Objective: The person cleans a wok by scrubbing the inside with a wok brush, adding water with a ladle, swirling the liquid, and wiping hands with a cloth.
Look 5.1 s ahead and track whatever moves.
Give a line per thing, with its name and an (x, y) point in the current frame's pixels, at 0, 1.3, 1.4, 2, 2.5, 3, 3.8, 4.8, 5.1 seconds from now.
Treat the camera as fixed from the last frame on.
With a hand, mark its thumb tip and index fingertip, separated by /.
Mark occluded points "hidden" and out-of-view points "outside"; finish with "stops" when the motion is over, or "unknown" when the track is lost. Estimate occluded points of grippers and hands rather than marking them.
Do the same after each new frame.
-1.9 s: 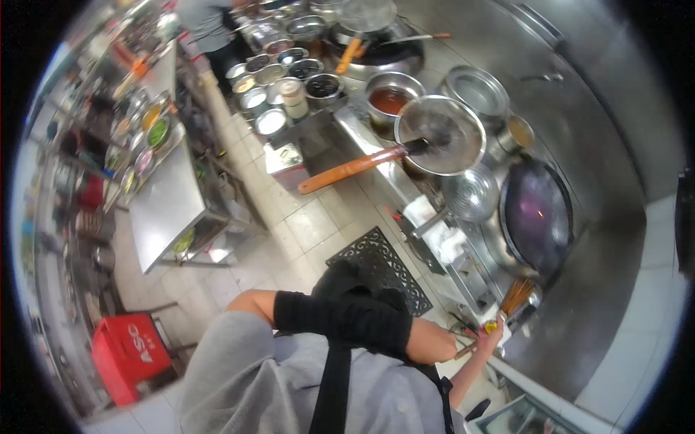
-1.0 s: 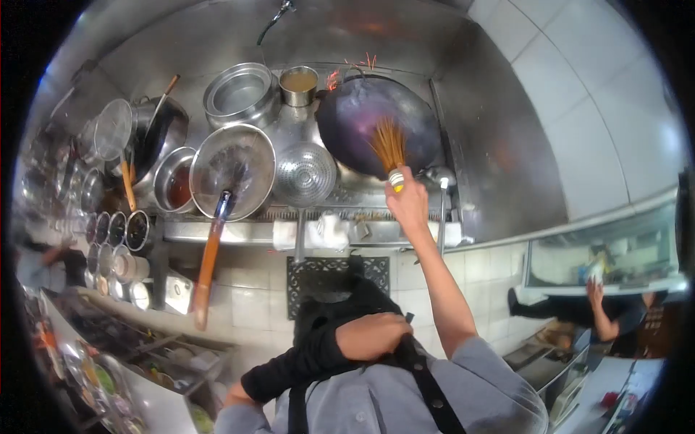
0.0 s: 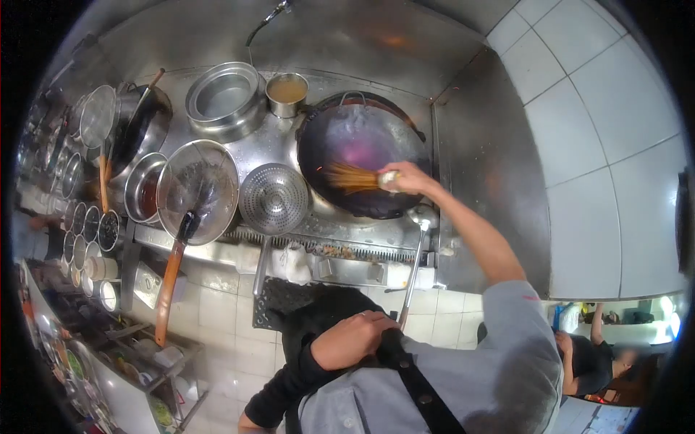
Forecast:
bamboo wok brush: (361, 178) (300, 149) (310, 149) (394, 246) (404, 249) stops
long steel ladle: (418, 252) (418, 252) (418, 252) (418, 252) (419, 254) (453, 246) (384, 239) (436, 265) (417, 259)
left hand: (371, 341)/(397, 323) (345, 384)/(371, 380) (333, 389)/(356, 386) outside outside (393, 382)/(398, 374) (362, 385)/(372, 375) unknown
right hand: (385, 187)/(383, 174) (323, 171)/(323, 161) (326, 196)/(334, 173) (401, 266)/(399, 263) (397, 305)/(399, 307) (432, 312)/(425, 319) (375, 295)/(366, 313) (402, 330)/(405, 328) (396, 310)/(414, 298)

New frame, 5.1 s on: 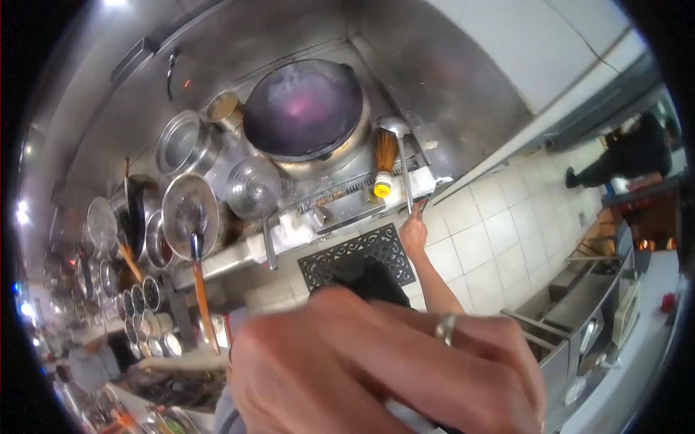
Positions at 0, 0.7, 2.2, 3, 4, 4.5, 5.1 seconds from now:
long steel ladle: (403, 161) (403, 161) (412, 175) (176, 88) (168, 161) (190, 164) (324, 146)
left hand: outside (404, 289)/(409, 279) (357, 323)/(369, 313) (191, 325)/(198, 319) (171, 306)/(176, 300) (186, 304)/(193, 298) (252, 346)/(263, 340)
right hand: (408, 223)/(418, 203) (390, 210)/(387, 211) (416, 229)/(421, 237) (156, 130)/(159, 134) (164, 162)/(165, 170) (191, 190)/(186, 194) (320, 203)/(324, 207)

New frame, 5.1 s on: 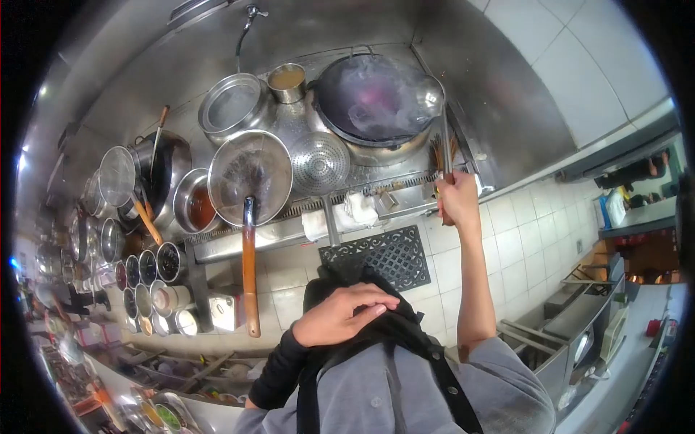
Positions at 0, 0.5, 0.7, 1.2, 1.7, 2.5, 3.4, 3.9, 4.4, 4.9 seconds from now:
long steel ladle: (444, 136) (240, 101) (210, 102) (219, 119) (297, 113) (316, 92) (223, 112) (301, 104) (352, 107) (335, 91)
perforated steel skimmer: (319, 165) (319, 165) (319, 165) (319, 165) (319, 165) (319, 165) (319, 165) (319, 165) (312, 147) (292, 121)
left hand: (384, 310)/(397, 303) (286, 303)/(299, 293) (244, 298)/(253, 287) (229, 285)/(238, 275) (307, 279)/(320, 272) (347, 267)/(358, 257) (253, 260)/(263, 251) (339, 239)/(319, 238) (337, 198)/(341, 207) (328, 162)/(326, 166)
right hand: (440, 182)/(441, 186) (270, 133)/(275, 132) (224, 119)/(229, 125) (231, 109)/(229, 118) (337, 134)/(325, 141) (347, 146)/(349, 138) (239, 105)/(238, 110) (332, 113)/(328, 122) (399, 138)/(388, 142) (378, 125)/(379, 132)

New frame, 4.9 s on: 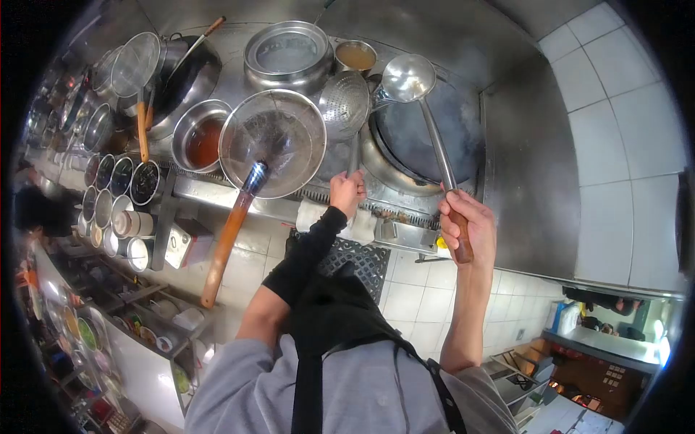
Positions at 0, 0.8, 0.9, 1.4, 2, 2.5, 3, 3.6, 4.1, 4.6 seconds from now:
long steel ladle: (431, 128) (323, 55) (312, 49) (320, 61) (387, 84) (339, 63) (297, 61) (365, 66) (362, 100) (361, 102)
perforated steel skimmer: (345, 107) (331, 121) (334, 116) (328, 116) (329, 113) (329, 116) stops
left hand: (362, 173)/(358, 175) (364, 160)/(364, 161) (361, 169)/(360, 172) (358, 169)/(348, 176) (358, 164)/(346, 171) (355, 170)/(344, 177) stops
right hand: (452, 191)/(448, 198) (349, 86)/(350, 93) (337, 76)/(336, 83) (340, 67)/(341, 72) (407, 128)/(409, 135) (370, 104)/(371, 107) (308, 54)/(314, 57) (390, 96)/(389, 101) (405, 153)/(403, 135) (407, 151)/(403, 133)

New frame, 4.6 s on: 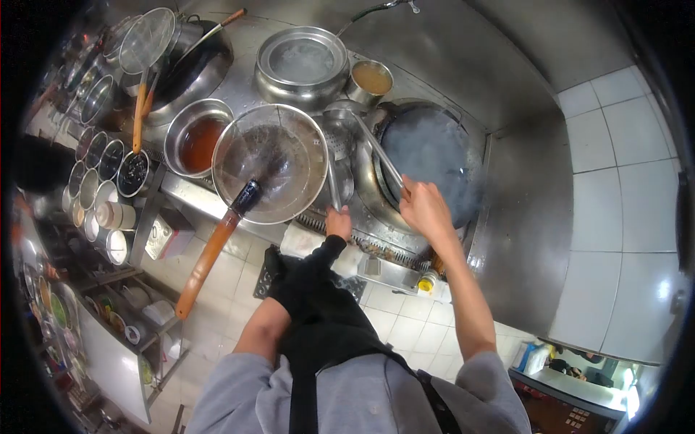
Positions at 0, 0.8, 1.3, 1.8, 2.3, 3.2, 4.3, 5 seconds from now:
long steel ladle: (371, 141) (322, 79) (400, 128) (457, 145) (363, 83) (355, 102) (494, 262) (345, 69)
perforated steel skimmer: (336, 142) (335, 137) (329, 131) (336, 137) (336, 202) stops
left hand: (346, 207)/(332, 207) (348, 208)/(334, 206) (357, 197)/(345, 199) (356, 224)/(348, 205) (329, 285)/(317, 259) (295, 308)/(305, 292) (428, 352)/(434, 341) (354, 331)/(361, 316)
right hand: (410, 203)/(409, 182) (350, 92)/(346, 99) (407, 173)/(407, 177) (463, 225)/(467, 203) (390, 134)/(386, 137) (383, 135)/(363, 134) (456, 322)/(457, 321) (353, 102)/(355, 108)

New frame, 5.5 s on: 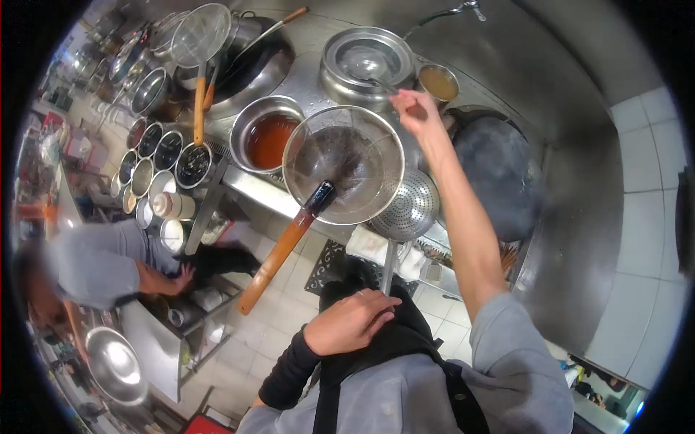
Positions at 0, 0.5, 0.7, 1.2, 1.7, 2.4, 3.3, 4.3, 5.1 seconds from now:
long steel ladle: (382, 85) (497, 188) (520, 241) (540, 294) (539, 295) (542, 294) (487, 138) (446, 114) (548, 290)
left hand: (390, 317)/(397, 303) (453, 326)/(462, 315) (472, 337)/(477, 327) (493, 349)/(495, 340) (496, 349)/(496, 341) (496, 347)/(496, 340) (476, 325)/(462, 320) (444, 292)/(452, 288) (492, 324)/(490, 321)
right hand: (401, 90)/(395, 93) (515, 242)/(499, 236) (529, 304)/(515, 294) (533, 357)/(526, 346) (531, 363)/(525, 351) (528, 368)/(526, 360) (494, 203)/(490, 201) (467, 142)/(456, 143) (537, 348)/(530, 335)

